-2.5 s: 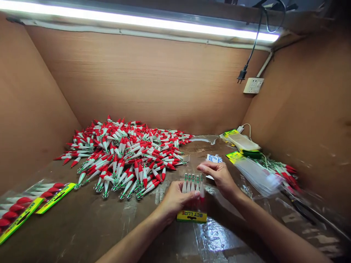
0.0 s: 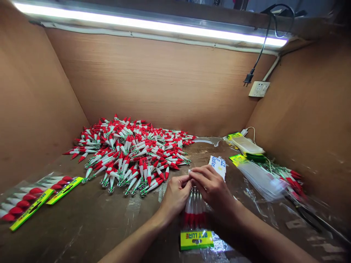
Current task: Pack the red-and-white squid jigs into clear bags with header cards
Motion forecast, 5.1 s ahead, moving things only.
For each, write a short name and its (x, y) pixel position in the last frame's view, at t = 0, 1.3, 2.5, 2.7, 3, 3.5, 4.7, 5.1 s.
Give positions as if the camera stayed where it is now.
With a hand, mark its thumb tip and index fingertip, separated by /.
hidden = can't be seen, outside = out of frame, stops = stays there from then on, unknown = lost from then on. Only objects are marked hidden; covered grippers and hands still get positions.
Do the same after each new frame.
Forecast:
filled jig bag with yellow header: (195, 218) (197, 210) (192, 219) (194, 221) (192, 221) (193, 225) hidden hidden
white card sleeve with blue lettering: (218, 167) (218, 167) (218, 167) (218, 167) (218, 167) (218, 167) (221, 164) (193, 191)
left hand: (195, 180)/(198, 184) (191, 173)/(195, 171) (190, 189)/(189, 191) (194, 199)/(194, 183) (193, 207)/(196, 189) (186, 227)/(194, 198) unknown
right hand: (197, 180)/(189, 174) (298, 209)/(287, 199) (199, 189)/(196, 189) (200, 189)/(195, 190) (199, 190)/(195, 192) (214, 214)/(199, 206) (226, 170)/(220, 167) (205, 168)/(203, 164)

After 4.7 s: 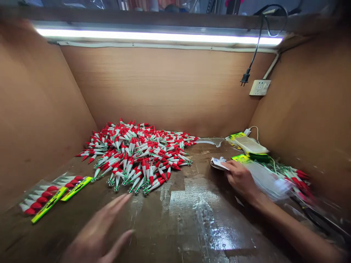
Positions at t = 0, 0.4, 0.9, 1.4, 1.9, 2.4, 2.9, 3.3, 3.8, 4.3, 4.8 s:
white card sleeve with blue lettering: (220, 164) (193, 189) (195, 190) (193, 191) (193, 190) (194, 189) (193, 186) (194, 187) (190, 185) (189, 189) (193, 190)
red-and-white squid jig: hidden hidden hidden hidden (173, 130) (203, 163) (203, 167) (201, 170) (201, 184) (199, 191) (198, 193)
right hand: (226, 170)/(221, 167) (205, 168)/(204, 164) (179, 133)/(176, 134) (175, 137)/(173, 136) (174, 130)/(172, 130) (208, 158)/(202, 159) (208, 170)/(208, 167) (209, 175)/(207, 171) (206, 182)/(205, 183) (202, 187)/(199, 189) (156, 144)/(154, 145)

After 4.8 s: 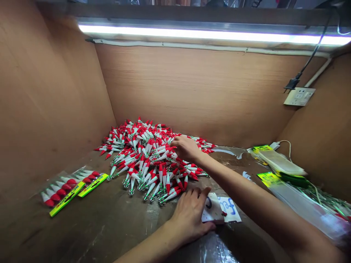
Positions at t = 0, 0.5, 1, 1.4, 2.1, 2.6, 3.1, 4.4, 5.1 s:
red-and-white squid jig: hidden hidden hidden (226, 184) (229, 203) (224, 207) (224, 210) hidden hidden
red-and-white squid jig: hidden hidden hidden hidden (227, 184) (227, 184) (227, 184) (225, 211) hidden
left hand: (216, 228)/(211, 188) (218, 230)/(212, 190) (219, 229)/(211, 189) (215, 226)/(214, 188) (213, 224)/(215, 186) (212, 224)/(214, 185) (212, 224)/(215, 186) (214, 227)/(215, 187) (219, 235)/(216, 192)
right hand: (175, 148)/(173, 149) (163, 151)/(159, 146) (183, 145)/(178, 136) (229, 187)/(222, 173) (238, 207)/(234, 207) (229, 206)/(225, 208) (229, 210)/(225, 211) (222, 208)/(219, 210) (165, 158)/(164, 158)

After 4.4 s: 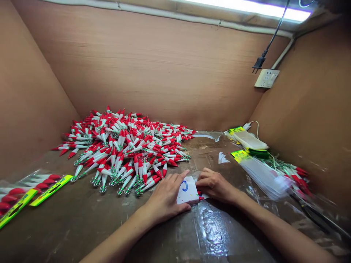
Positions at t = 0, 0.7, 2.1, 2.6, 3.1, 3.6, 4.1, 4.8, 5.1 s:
red-and-white squid jig: hidden hidden hidden (163, 139) (204, 178) (199, 183) (198, 186) hidden hidden
left hand: (188, 208)/(190, 171) (192, 214)/(190, 177) (191, 216)/(190, 176) (190, 217)/(188, 174) (184, 208)/(186, 173) (184, 205)/(189, 172) (185, 211)/(187, 172) (186, 217)/(188, 174) (187, 219)/(188, 175)
right hand: (197, 189)/(195, 191) (136, 151)/(137, 150) (133, 145)/(135, 146) (158, 137)/(159, 145) (209, 179)/(207, 177) (201, 182)/(198, 181) (199, 186)/(195, 186) (176, 138)/(172, 136) (170, 134)/(169, 135)

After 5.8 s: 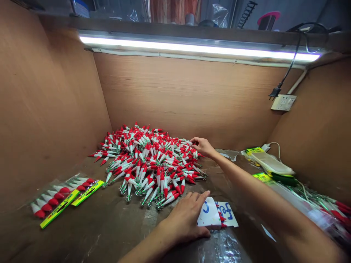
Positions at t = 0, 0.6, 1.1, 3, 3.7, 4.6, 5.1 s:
white card sleeve with blue lettering: (214, 214) (213, 211) (213, 207) (220, 209) (219, 210) (219, 229) (246, 235)
clear bag with yellow header: hidden hidden (291, 196) hidden (207, 210) (203, 206) (201, 215)
red-and-white squid jig: (191, 143) (229, 187) (219, 196) hidden hidden hidden hidden
left hand: (210, 243)/(210, 192) (204, 234)/(209, 193) (204, 224)/(211, 190) (217, 222)/(214, 192) (209, 193)/(204, 189) (198, 185)/(199, 190) (199, 197)/(198, 204)
right hand: (191, 146)/(190, 144) (232, 188)/(229, 187) (224, 198)/(219, 196) unknown

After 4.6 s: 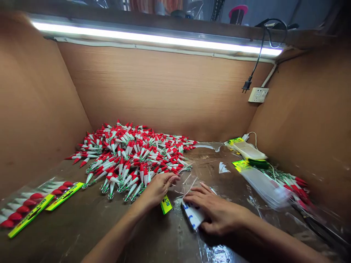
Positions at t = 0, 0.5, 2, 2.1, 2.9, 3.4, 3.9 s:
white card sleeve with blue lettering: (194, 213) (219, 215) (214, 202) (216, 201) (212, 203) (210, 206) (200, 203)
clear bag with yellow header: (177, 194) (176, 203) (173, 201) (174, 200) (173, 206) (178, 201) (168, 204)
left hand: (177, 177)/(180, 182) (179, 187)/(179, 194) (201, 211)/(200, 214) (200, 212)/(200, 214) (208, 218)/(209, 217) (201, 223)/(200, 191) (205, 226)/(208, 192)
right hand: (203, 230)/(184, 202) (228, 231)/(221, 211) (227, 215)/(208, 187) (228, 214)/(209, 187) (219, 221)/(205, 186) (219, 224)/(207, 201) (208, 221)/(195, 193)

